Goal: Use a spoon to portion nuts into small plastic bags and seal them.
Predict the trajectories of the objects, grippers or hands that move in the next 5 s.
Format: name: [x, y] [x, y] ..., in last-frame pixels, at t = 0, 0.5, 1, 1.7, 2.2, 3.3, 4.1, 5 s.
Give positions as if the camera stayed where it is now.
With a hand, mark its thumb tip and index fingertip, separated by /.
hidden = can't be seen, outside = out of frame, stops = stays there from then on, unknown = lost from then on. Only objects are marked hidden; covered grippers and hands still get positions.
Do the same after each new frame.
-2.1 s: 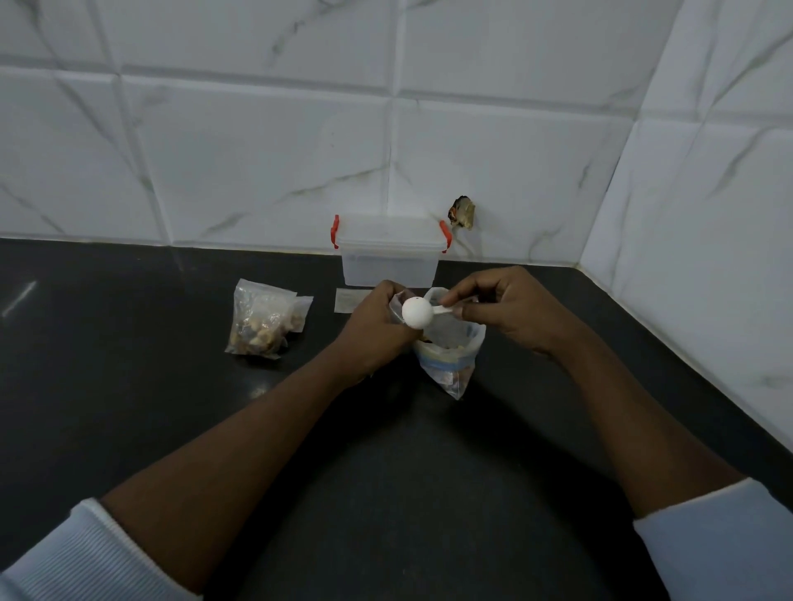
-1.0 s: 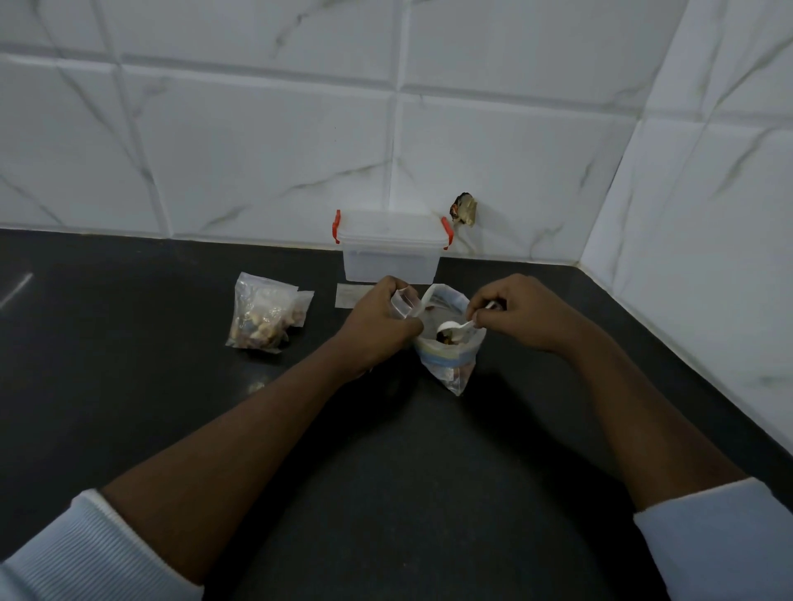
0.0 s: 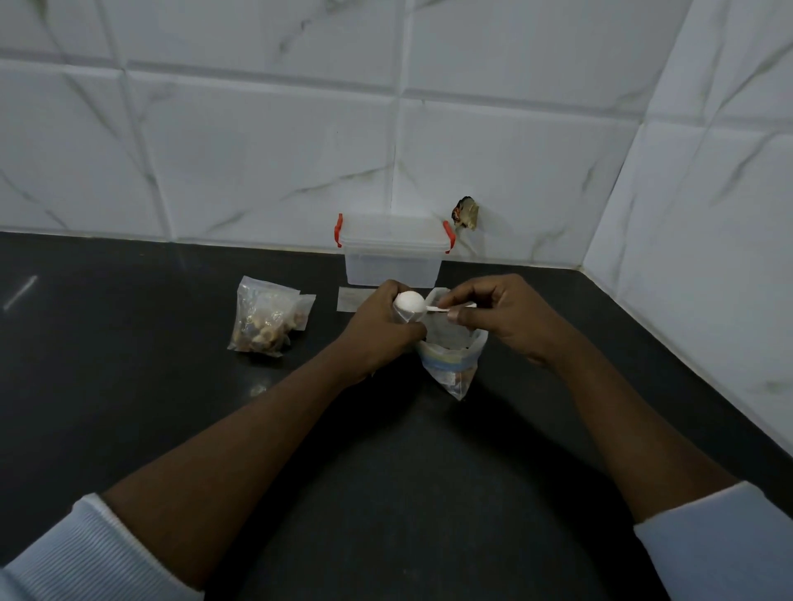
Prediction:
small white plastic spoon: [420, 306] [451, 335] [466, 307] [455, 326] [454, 304] [454, 309] [449, 328] [434, 283]
right hand: [454, 315]/[441, 303] [481, 329]/[463, 328] [491, 306]/[478, 305] [477, 317]/[470, 321] [483, 298]/[470, 302] [475, 312]/[462, 312] [474, 322]/[466, 325] [466, 298]/[457, 287]

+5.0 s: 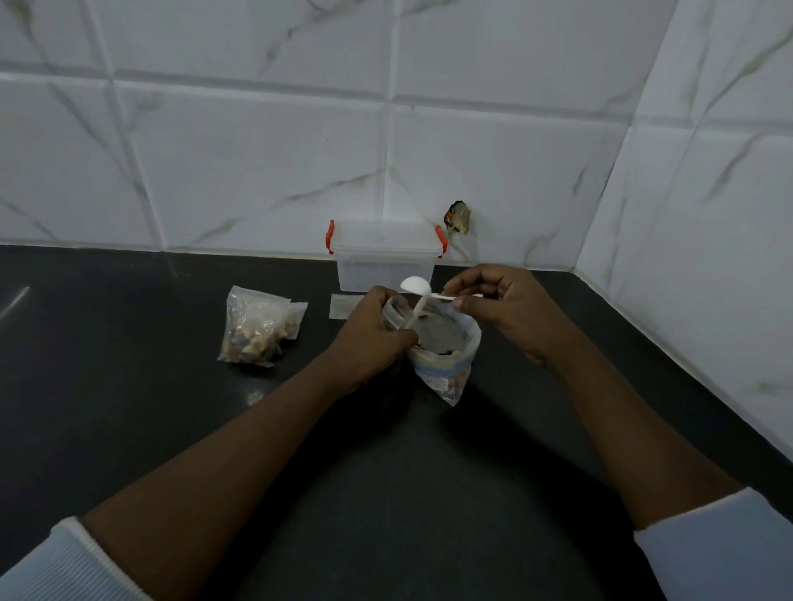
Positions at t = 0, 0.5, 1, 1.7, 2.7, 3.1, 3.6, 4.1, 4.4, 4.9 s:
small white plastic spoon: [425, 290] [450, 340] stops
small clear zip bag: [399, 313] [393, 311] [384, 334] [397, 308] [418, 299] [415, 302] [425, 302] stops
left hand: [416, 334]/[407, 301] [427, 298]/[397, 291] [328, 243]/[359, 270] [375, 248]/[406, 285] [415, 300]/[416, 290] [411, 302]/[414, 293] [407, 292]/[422, 294] [399, 289]/[419, 297] [415, 294]/[422, 297] [404, 281]/[421, 284]
right hand: [458, 304]/[449, 293] [456, 308]/[445, 307] [406, 325]/[397, 323] [427, 292]/[418, 290] [433, 297]/[431, 299] [423, 308]/[422, 288] [444, 286]/[436, 290] [431, 295]/[429, 283] [434, 295]/[430, 293] [445, 283]/[429, 287]

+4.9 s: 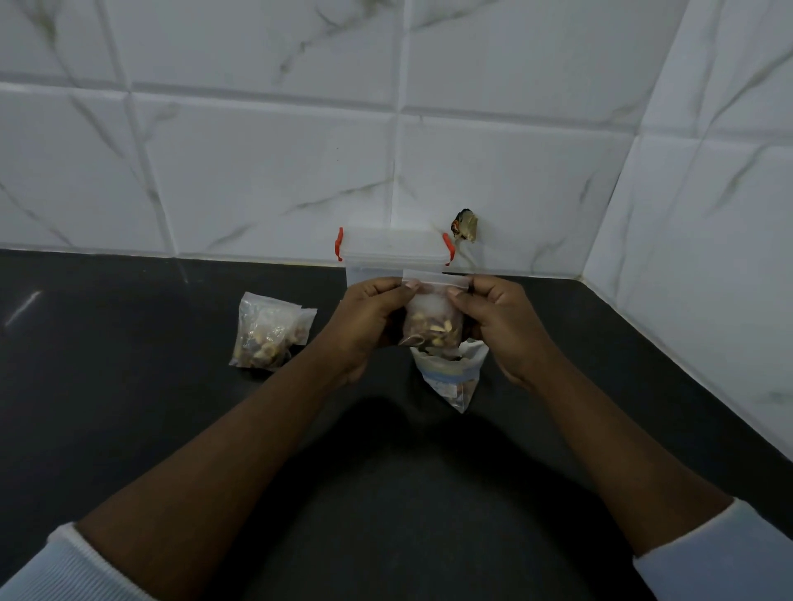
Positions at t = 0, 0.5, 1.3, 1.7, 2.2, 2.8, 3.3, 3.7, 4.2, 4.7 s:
small clear zip bag: [434, 312] [431, 312] [443, 317] [441, 317] [434, 321] [440, 319] [439, 325] [438, 323] [454, 313] [400, 330]
left hand: [413, 288]/[430, 292] [411, 287]/[426, 294] [417, 292]/[433, 299] [415, 291]/[431, 298] [422, 298]/[428, 299] [417, 293]/[423, 300] [427, 299]/[430, 302] [413, 294]/[413, 299] [418, 286]/[422, 293] [413, 305]/[413, 284]
right hand: [454, 291]/[438, 294] [459, 287]/[451, 294] [459, 290]/[454, 296] [459, 287]/[452, 302] [447, 287]/[444, 298] [450, 289]/[449, 304] [443, 295]/[443, 304] [453, 295]/[452, 300] [458, 287]/[454, 281] [425, 317]/[421, 319]

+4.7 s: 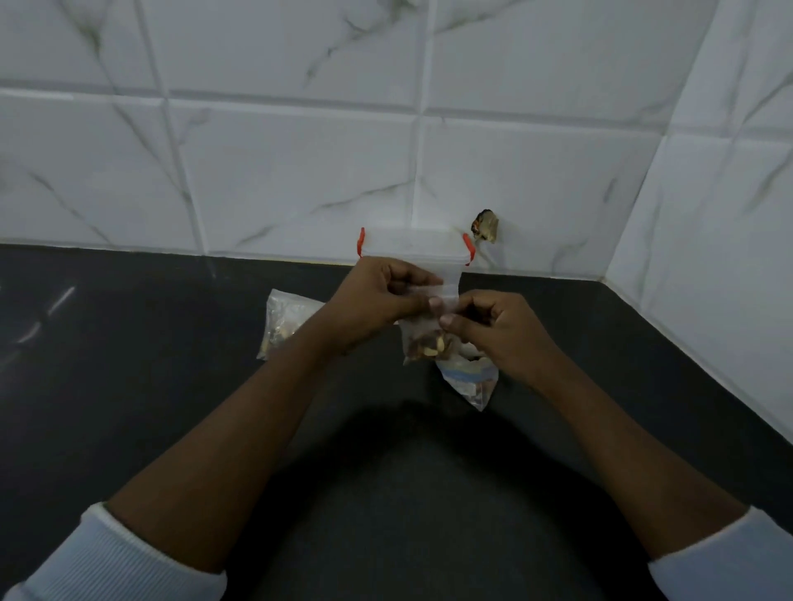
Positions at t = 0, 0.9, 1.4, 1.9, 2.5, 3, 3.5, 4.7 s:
small clear zip bag: [428, 325] [284, 353] [296, 345] stops
small clear zip bag: [402, 319] [402, 319] [402, 319] [411, 318] [405, 329] [438, 322] [439, 315] [437, 314]
left hand: [434, 304]/[434, 283] [316, 315]/[315, 316] [388, 298]/[377, 300] [395, 334]/[399, 316] [390, 342]/[393, 328] [427, 295]/[432, 306] [415, 290]/[411, 277] [440, 306]/[436, 288]
right hand: [445, 316]/[441, 317] [448, 309]/[440, 334] [446, 312]/[439, 334] [443, 313]/[444, 339] [449, 312]/[441, 333] [453, 306]/[450, 288] [468, 299]/[466, 288] [455, 307]/[448, 298]

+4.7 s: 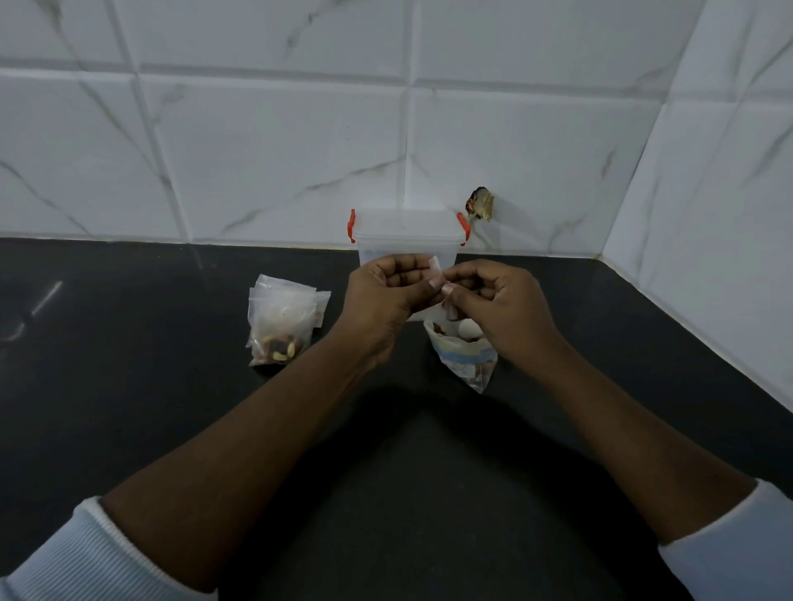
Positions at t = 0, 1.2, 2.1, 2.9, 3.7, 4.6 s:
small clear zip bag: [434, 295] [453, 300] [449, 316] [444, 306] [433, 288] [452, 265]
left hand: [436, 287]/[432, 269] [451, 291]/[441, 271] [446, 292]/[453, 275] [462, 323]/[446, 279] [403, 270]/[399, 262] [416, 286]/[408, 267]
right hand: [452, 288]/[444, 279] [466, 285]/[450, 285] [457, 295]/[449, 293] [445, 300]/[438, 299] [453, 291]/[455, 266] [474, 270]/[476, 251]

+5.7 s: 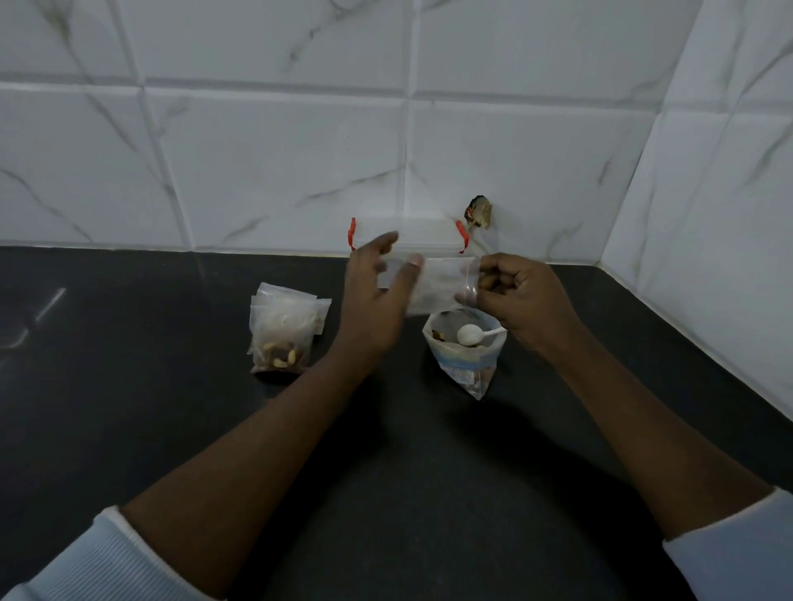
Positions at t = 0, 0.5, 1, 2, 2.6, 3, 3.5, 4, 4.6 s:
small white plastic spoon: [477, 335] [479, 334] [481, 333] [462, 327] [465, 331] [473, 312] [469, 320] [435, 303] [458, 319]
small clear zip bag: [440, 284] [435, 307] [415, 306] [411, 294] [415, 307] [415, 305] [416, 307] [413, 307] [410, 303]
large blue-striped bag of nuts: [466, 352] [466, 352] [466, 352] [469, 335] [462, 341] stops
left hand: [413, 255]/[396, 234] [453, 324]/[442, 272] [445, 325]/[422, 309] [430, 314]/[422, 294] [432, 327]/[426, 307] [432, 321]/[424, 302] [434, 323]/[426, 302] [432, 324]/[422, 299] [429, 317]/[423, 301]
right hand: [459, 296]/[464, 272] [441, 308]/[430, 301] [505, 331]/[499, 317] [495, 322]/[484, 321] [496, 325]/[483, 322] [498, 312]/[498, 323] [488, 300]/[490, 322] [470, 292]/[459, 297] [485, 319]/[471, 314]

